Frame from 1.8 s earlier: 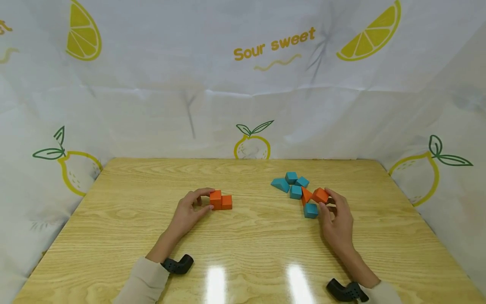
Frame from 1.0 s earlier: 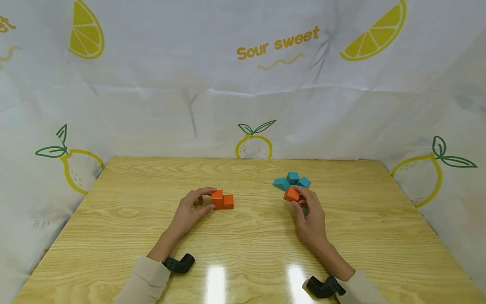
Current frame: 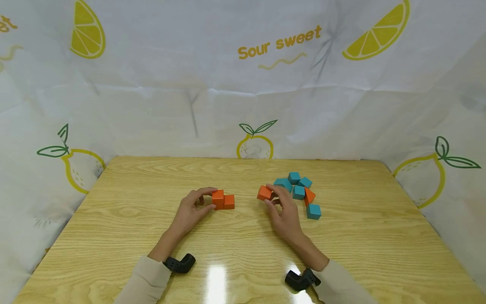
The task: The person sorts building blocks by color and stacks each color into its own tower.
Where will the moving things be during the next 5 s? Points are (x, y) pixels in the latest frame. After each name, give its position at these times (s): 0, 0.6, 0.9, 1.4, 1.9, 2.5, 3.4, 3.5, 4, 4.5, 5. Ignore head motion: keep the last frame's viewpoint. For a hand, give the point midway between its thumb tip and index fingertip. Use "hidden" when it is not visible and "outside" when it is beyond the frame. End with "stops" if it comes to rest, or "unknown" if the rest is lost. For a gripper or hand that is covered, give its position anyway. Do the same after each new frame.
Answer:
orange cube block: (264, 194) (247, 194) (238, 196) (231, 196) stops
right hand: (272, 194) (254, 195) (245, 195) (237, 196) (236, 195) (236, 195) (252, 199) (257, 200) (280, 199) (295, 196) (321, 183)

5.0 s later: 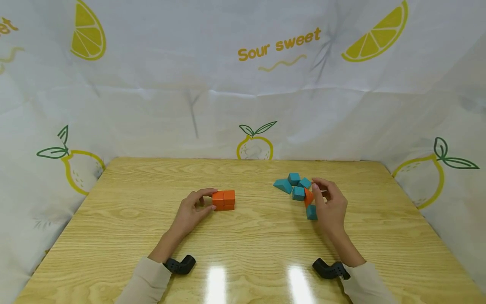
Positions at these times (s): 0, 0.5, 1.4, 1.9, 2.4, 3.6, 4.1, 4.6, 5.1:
orange triangular block: (308, 197) (308, 197) (310, 196) (311, 196) (311, 195) (305, 187) (289, 190) (281, 188) (270, 187)
right hand: (321, 184) (325, 188) (321, 191) (321, 193) (318, 194) (315, 187) (298, 190) (290, 189) (278, 187)

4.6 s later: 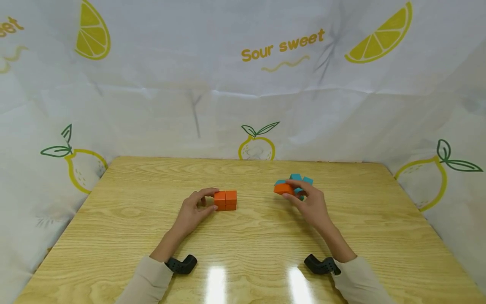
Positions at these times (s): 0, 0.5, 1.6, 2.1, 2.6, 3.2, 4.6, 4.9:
orange triangular block: (283, 189) (272, 188) (242, 191) (235, 193) (229, 192) stops
right hand: (292, 189) (280, 188) (247, 192) (240, 193) (233, 192) (230, 192) (230, 192) (238, 188)

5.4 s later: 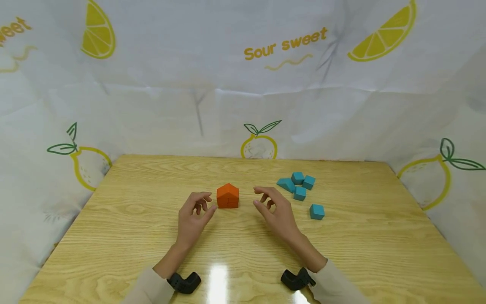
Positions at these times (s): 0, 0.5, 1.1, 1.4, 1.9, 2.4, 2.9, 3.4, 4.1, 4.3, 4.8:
blue cube block: (317, 212) (317, 212) (317, 212) (317, 212) (317, 210) (310, 211) (300, 210) (293, 210) (280, 208) (277, 208) (270, 209)
left hand: (219, 203) (255, 223) (282, 227) (293, 224) (299, 218) (305, 211) (304, 211) (298, 210) (285, 210) (282, 210) (274, 210)
right hand: (260, 196) (302, 203) (333, 207) (331, 210) (328, 211) (320, 212) (310, 213) (303, 211) (290, 210) (286, 210) (279, 210)

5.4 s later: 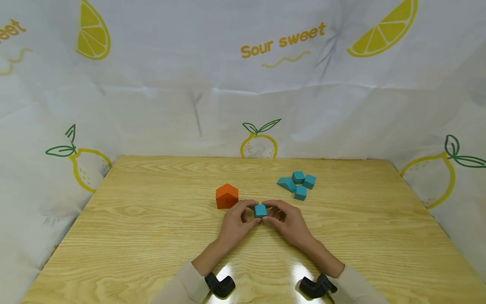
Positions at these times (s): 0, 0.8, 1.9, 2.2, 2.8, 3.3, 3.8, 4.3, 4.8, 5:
right hand: (269, 212) (267, 214) (284, 202) (297, 196) (305, 194) stops

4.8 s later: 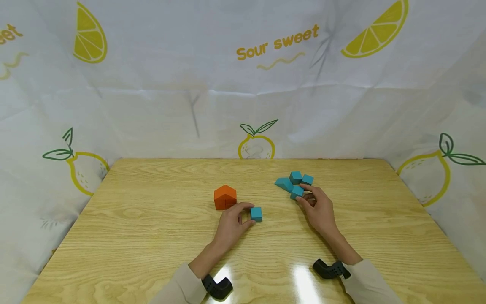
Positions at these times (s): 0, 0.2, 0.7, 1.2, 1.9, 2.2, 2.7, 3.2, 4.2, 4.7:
blue cube block: (297, 193) (297, 192) (292, 194) (282, 200) (276, 207) (272, 209) (268, 213) stops
right hand: (305, 192) (305, 192) (300, 194) (291, 200) (283, 207) (280, 209) (275, 213) (274, 214) (274, 214) (279, 207)

